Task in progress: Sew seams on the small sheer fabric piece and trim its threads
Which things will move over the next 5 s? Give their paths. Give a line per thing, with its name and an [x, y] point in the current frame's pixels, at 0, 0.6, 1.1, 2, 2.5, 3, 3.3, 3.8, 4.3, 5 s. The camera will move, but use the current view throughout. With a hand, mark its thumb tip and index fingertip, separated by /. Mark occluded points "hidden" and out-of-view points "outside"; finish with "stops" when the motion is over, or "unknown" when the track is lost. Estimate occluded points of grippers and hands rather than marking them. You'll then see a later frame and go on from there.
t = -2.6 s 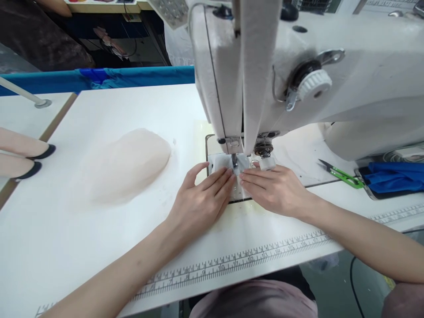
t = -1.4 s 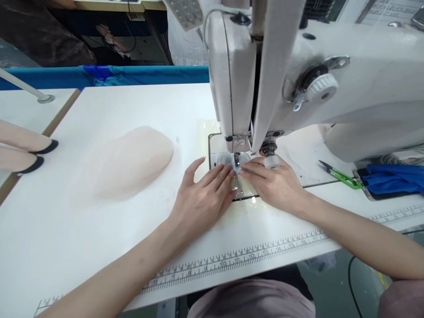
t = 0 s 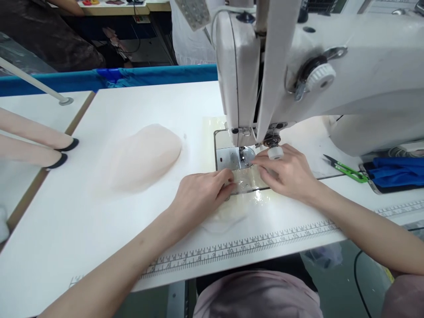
sheer pale pink fabric piece: [237, 184] [232, 181] [233, 184] [239, 182] [236, 189] [235, 186] [234, 188] [235, 201] [236, 206] [236, 179]
left hand: [232, 182]/[229, 180] [232, 177]/[232, 165] [236, 179]/[241, 177] [243, 182]/[233, 181] [237, 181]/[243, 179] [238, 180]/[241, 179] [238, 180]/[238, 184] [244, 190]/[242, 182] [244, 195]/[250, 196] [241, 186]/[238, 165]
right hand: [261, 167]/[253, 166] [251, 187]/[247, 190] [251, 189]/[245, 184] [253, 181]/[250, 177] [250, 181]/[248, 181] [250, 181]/[247, 180] [248, 182]/[244, 181] [255, 194]/[249, 200] [254, 204]/[255, 214] [247, 174]/[247, 178]

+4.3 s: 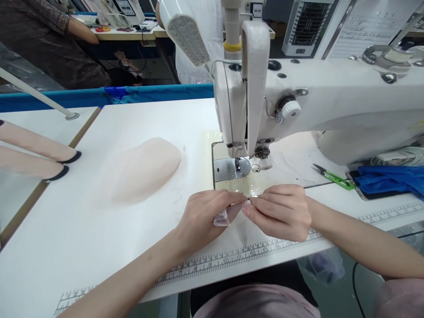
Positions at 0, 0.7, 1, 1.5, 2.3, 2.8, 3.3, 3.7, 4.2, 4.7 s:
sheer pale pink fabric piece: [232, 214] [232, 188] [239, 185] [239, 185] [239, 182] [239, 182] [240, 181] [239, 182] [239, 186] [239, 182]
left hand: [239, 203]/[245, 203] [237, 195]/[234, 174] [237, 197]/[246, 191] [238, 192]/[242, 179] [239, 193]/[242, 180] [239, 191]/[244, 178] [240, 191]/[244, 178] [239, 189]/[243, 176] [242, 208]/[238, 196] [235, 177]/[241, 181]
right hand: [249, 211]/[250, 221] [242, 183]/[243, 187] [242, 178]/[245, 183] [253, 180]/[245, 177] [251, 184]/[239, 171] [253, 182]/[244, 173] [252, 181]/[246, 175] [252, 180]/[246, 173] [253, 181]/[245, 185] [247, 171]/[244, 173]

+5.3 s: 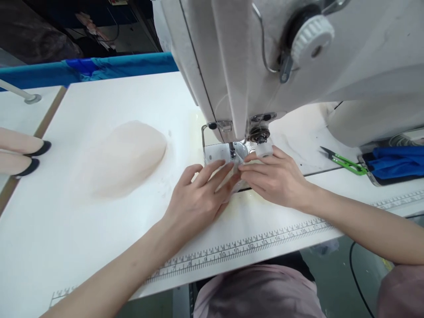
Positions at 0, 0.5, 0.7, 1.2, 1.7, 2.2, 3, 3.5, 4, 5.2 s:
sheer pale pink fabric piece: [235, 172] [233, 170] [234, 168] [233, 168] [232, 167] [232, 167] [226, 172] [228, 171] [235, 167] [233, 166]
left hand: [230, 186]/[241, 176] [227, 182]/[240, 170] [226, 174]/[239, 164] [223, 179]/[236, 166] [224, 174]/[236, 164] [224, 170]/[236, 161] [218, 173]/[220, 173] [214, 168]/[231, 161] [224, 178]/[238, 165] [224, 179]/[235, 163]
right hand: [247, 171]/[244, 177] [246, 168]/[242, 171] [246, 162]/[242, 166] [241, 173]/[238, 167] [242, 168]/[240, 163] [242, 167]/[240, 163] [245, 169]/[233, 169] [238, 174]/[239, 168] [241, 164]/[241, 157] [251, 167]/[239, 171]

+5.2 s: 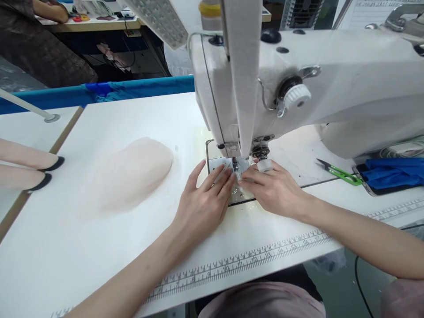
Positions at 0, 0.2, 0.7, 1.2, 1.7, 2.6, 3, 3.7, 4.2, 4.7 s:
sheer pale pink fabric piece: [236, 178] [236, 178] [236, 178] [236, 177] [235, 177] [235, 176] [234, 174] [234, 181] [232, 178] [248, 219]
left hand: [228, 191]/[238, 176] [228, 192]/[239, 177] [227, 190]/[238, 175] [225, 186]/[238, 173] [227, 191]/[242, 178] [226, 185]/[237, 173] [226, 180]/[236, 165] [239, 192]/[241, 182] [221, 185]/[229, 176] [244, 227]/[245, 205]
right hand: [254, 180]/[241, 183] [254, 181]/[242, 184] [254, 181]/[242, 183] [249, 184]/[240, 176] [253, 182]/[242, 183] [255, 179]/[242, 179] [252, 174]/[241, 172] [248, 193]/[241, 192] [252, 183]/[249, 185] [254, 227]/[251, 227]

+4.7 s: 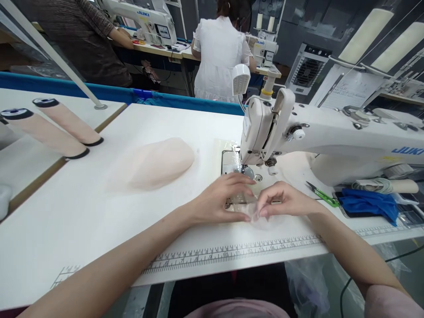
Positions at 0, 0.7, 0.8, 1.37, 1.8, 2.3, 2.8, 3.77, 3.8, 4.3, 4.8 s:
sheer pale pink fabric piece: [252, 208] [249, 214] [245, 220] [160, 202] [156, 162] [165, 161] stops
sheer pale pink fabric piece: hidden hidden hidden hidden hidden hidden [282, 171] [282, 171] [282, 171] [297, 175] [333, 196]
left hand: [249, 214]/[251, 198] [253, 239]/[244, 223] [235, 214]/[235, 184] [135, 171]/[141, 185] [147, 141]/[152, 142] [145, 143]/[145, 137] unknown
right hand: [258, 212]/[254, 214] [253, 185]/[238, 202] [244, 194]/[232, 204] [192, 181]/[178, 167] [187, 151]/[174, 136] [203, 168]/[188, 150] [301, 187]/[296, 183] [301, 187]/[300, 185] [301, 187]/[300, 186] [325, 182]/[320, 181] [358, 200]/[362, 193]

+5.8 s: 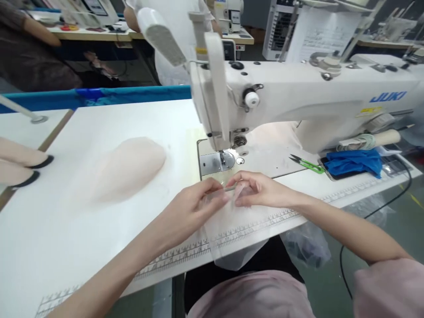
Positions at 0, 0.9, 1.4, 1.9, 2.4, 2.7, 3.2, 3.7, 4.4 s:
sheer pale pink fabric piece: [232, 216] [226, 202] [229, 202] [228, 203] [229, 202] [229, 202] [229, 202] [228, 202] [223, 194]
left hand: [227, 195]/[222, 201] [220, 178]/[220, 179] [224, 181]/[226, 181] [223, 180]/[223, 183] [223, 180]/[222, 183] [223, 180]/[222, 183] [223, 180]/[223, 183] [225, 182]/[220, 184] [220, 184]/[219, 181]
right hand: [234, 206]/[227, 189] [234, 178]/[242, 179] [232, 179]/[231, 179] [231, 180]/[229, 177] [231, 180]/[229, 176] [231, 179]/[229, 176] [231, 181]/[228, 178] [232, 179]/[227, 181] [229, 174]/[226, 177]

